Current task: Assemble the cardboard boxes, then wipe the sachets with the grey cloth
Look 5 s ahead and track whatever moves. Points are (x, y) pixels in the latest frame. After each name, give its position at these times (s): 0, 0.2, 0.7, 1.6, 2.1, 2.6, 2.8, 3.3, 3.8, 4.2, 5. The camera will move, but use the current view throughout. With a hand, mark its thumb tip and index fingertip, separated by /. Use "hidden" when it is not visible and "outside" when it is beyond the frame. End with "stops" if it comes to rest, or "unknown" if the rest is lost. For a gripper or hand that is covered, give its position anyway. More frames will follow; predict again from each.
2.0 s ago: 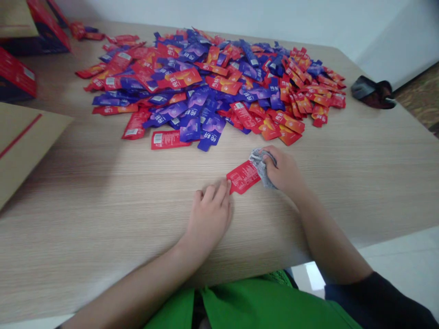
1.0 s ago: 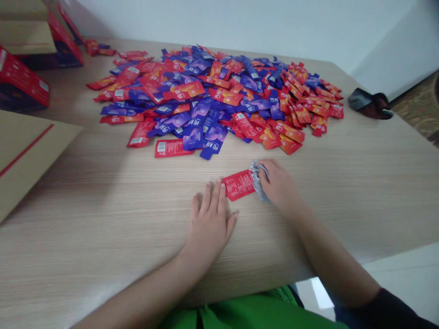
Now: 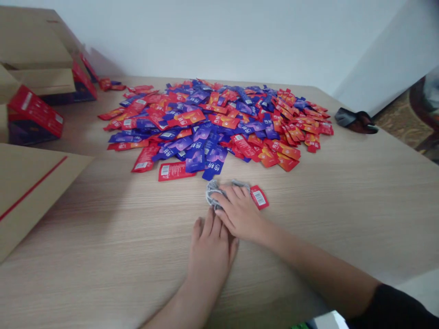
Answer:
grey cloth: (217, 192) (238, 184) (218, 194) (242, 185) (231, 191) (220, 194) (239, 184) (227, 191) (221, 196) (243, 179) (281, 199)
red sachet: (252, 198) (237, 207) (254, 197) (238, 206) (230, 211) (254, 197) (237, 204) (230, 211) (257, 193) (240, 203) (251, 199)
left hand: (232, 235)/(227, 215) (230, 233)/(228, 211) (230, 232)/(227, 213) (226, 233)/(227, 211) (223, 232)/(227, 212) (224, 232)/(226, 212) (224, 232)/(227, 210) (226, 230)/(226, 211) (224, 230)/(227, 212) (226, 229)/(228, 211) (248, 212)/(235, 189)
right hand: (219, 209)/(213, 195) (241, 198)/(235, 185) (230, 197)/(221, 186) (251, 191)/(240, 182) (236, 202)/(225, 194) (229, 201)/(218, 193) (251, 192)/(240, 183) (234, 201)/(224, 192) (233, 206)/(221, 197) (255, 191)/(242, 182) (270, 194)/(258, 186)

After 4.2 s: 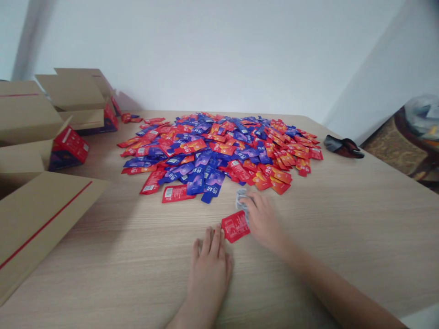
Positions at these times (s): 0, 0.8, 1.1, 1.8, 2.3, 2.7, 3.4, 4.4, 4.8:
grey cloth: (242, 201) (281, 223) (276, 224) (276, 224) (276, 224) (276, 224) (288, 209) (272, 219) (269, 223)
red sachet: (237, 226) (247, 222) (238, 210) (213, 124) hidden hidden hidden hidden hidden
purple sachet: hidden hidden hidden hidden (239, 137) (233, 146) (234, 243) (233, 233) (230, 229)
left hand: (223, 253)/(225, 233) (243, 235)/(232, 211) (233, 220)/(232, 207) (204, 130)/(202, 124) (207, 136)/(205, 131) (225, 144)/(223, 147) (209, 251)/(210, 239) (228, 260)/(228, 234) (231, 254)/(228, 231)
right hand: (250, 213)/(238, 205) (263, 217)/(253, 208) (244, 213)/(235, 206) (227, 126)/(223, 118) (236, 125)/(238, 124) (230, 135)/(230, 142) (253, 227)/(249, 212) (244, 225)/(235, 206) (237, 225)/(225, 216)

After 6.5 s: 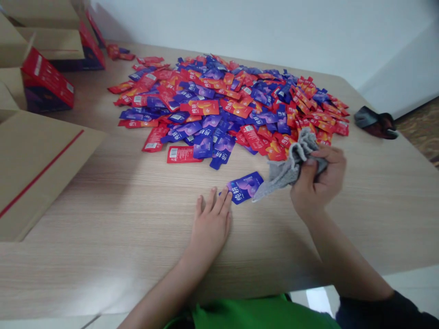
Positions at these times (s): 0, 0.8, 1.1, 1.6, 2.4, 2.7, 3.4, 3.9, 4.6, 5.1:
grey cloth: (296, 163) (232, 183) (246, 178) (237, 176) (261, 173) (231, 194) (260, 185) (265, 171) (276, 183) (241, 203)
purple sachet: (245, 187) (236, 196) (237, 189) (236, 189) (246, 188) (252, 186) (245, 186) (247, 184) (235, 190) (221, 200)
left hand: (229, 213)/(233, 194) (229, 213)/(231, 196) (227, 214)/(232, 194) (226, 214)/(231, 194) (228, 212)/(233, 194) (228, 214)/(231, 201) (226, 216)/(233, 196) (228, 217)/(233, 199) (240, 198)/(240, 181) (233, 211)/(223, 187)
right hand: (303, 164)/(299, 157) (246, 183)/(237, 176) (250, 182)/(245, 179) (239, 182)/(237, 177) (268, 181)/(258, 168) (243, 201)/(228, 193) (264, 192)/(251, 183) (264, 180)/(256, 171) (278, 184)/(271, 177) (249, 205)/(235, 200)

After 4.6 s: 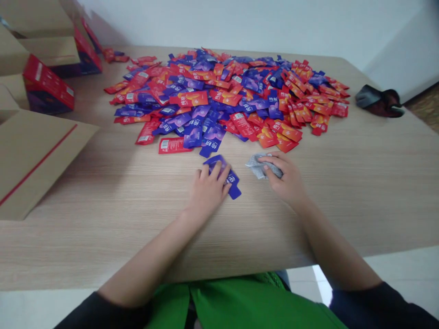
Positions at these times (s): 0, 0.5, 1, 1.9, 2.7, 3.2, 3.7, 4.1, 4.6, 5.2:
grey cloth: (263, 165) (227, 186) (240, 181) (232, 185) (259, 170) (235, 169) (232, 162) (212, 170) (252, 155) (249, 156)
purple sachet: (224, 176) (210, 186) (212, 187) (216, 206) (218, 197) (218, 196) (224, 189) (243, 172) (235, 174) (236, 173)
left hand: (229, 184)/(230, 168) (221, 196)/(212, 173) (214, 193)/(209, 186) (214, 197)/(213, 186) (215, 194)/(208, 179) (201, 216)/(201, 196) (213, 208)/(214, 187) (219, 195)/(218, 182) (218, 195)/(220, 176) (217, 194)/(220, 176)
right hand: (265, 167)/(257, 161) (237, 189)/(223, 185) (242, 185)/(230, 179) (238, 189)/(228, 183) (262, 173)/(254, 166) (236, 176)/(229, 166) (232, 175)/(229, 161) (221, 179)/(213, 163) (253, 165)/(253, 145) (255, 165)/(251, 149)

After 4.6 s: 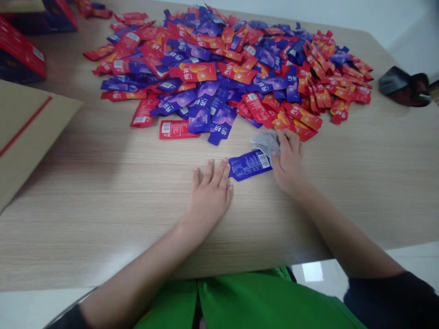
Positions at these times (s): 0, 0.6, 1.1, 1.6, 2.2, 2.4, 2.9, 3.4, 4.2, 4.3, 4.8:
grey cloth: (266, 143) (262, 145) (242, 153) (280, 154) (272, 158) (272, 158) (272, 158) (272, 158) (272, 158) (272, 158) (270, 149)
purple sachet: (248, 164) (249, 164) (242, 171) (250, 168) (246, 133) (234, 56) (208, 40) hidden hidden hidden hidden
red and orange sachet: hidden hidden hidden hidden hidden hidden hidden (222, 58) (230, 182) (233, 186) (235, 187)
left hand: (230, 187)/(230, 166) (229, 186)/(231, 167) (228, 186)/(230, 168) (233, 170)/(234, 156) (229, 130)/(235, 128) (225, 58)/(232, 51) (205, 40)/(203, 30) (219, 60)/(219, 48) (212, 181)/(224, 175) (211, 196)/(223, 183) (222, 214)/(220, 190)
right hand: (269, 155)/(270, 132) (271, 155)/(266, 136) (256, 166)/(247, 148) (285, 160)/(282, 152) (259, 135)/(251, 136) (255, 54)/(245, 56) (219, 37)/(219, 35) (224, 63)/(227, 55) (259, 187)/(233, 181) (252, 199)/(232, 193) (274, 153)/(259, 147)

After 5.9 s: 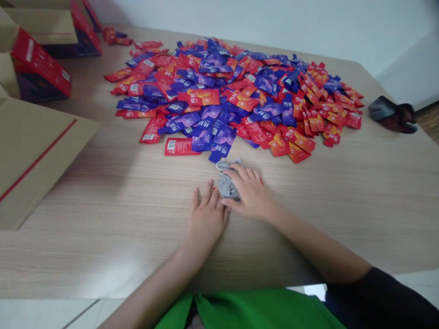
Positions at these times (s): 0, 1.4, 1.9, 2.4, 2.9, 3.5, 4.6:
grey cloth: (228, 181) (250, 175) (278, 173) (284, 185) (249, 193) (274, 189) (270, 194)
red and orange sachet: hidden (235, 187) (246, 186) (236, 193) (231, 193) (224, 209) (230, 204)
left hand: (227, 206)/(226, 191) (228, 205)/(227, 186) (227, 197)/(237, 184) (233, 194)/(225, 178) (231, 208)/(230, 185) (219, 196)/(218, 189) (216, 209)/(212, 191)
right hand: (225, 195)/(225, 174) (250, 192)/(247, 171) (278, 182)/(276, 166) (291, 185)/(287, 174) (255, 201)/(244, 188) (277, 187)/(272, 174) (269, 194)/(267, 181)

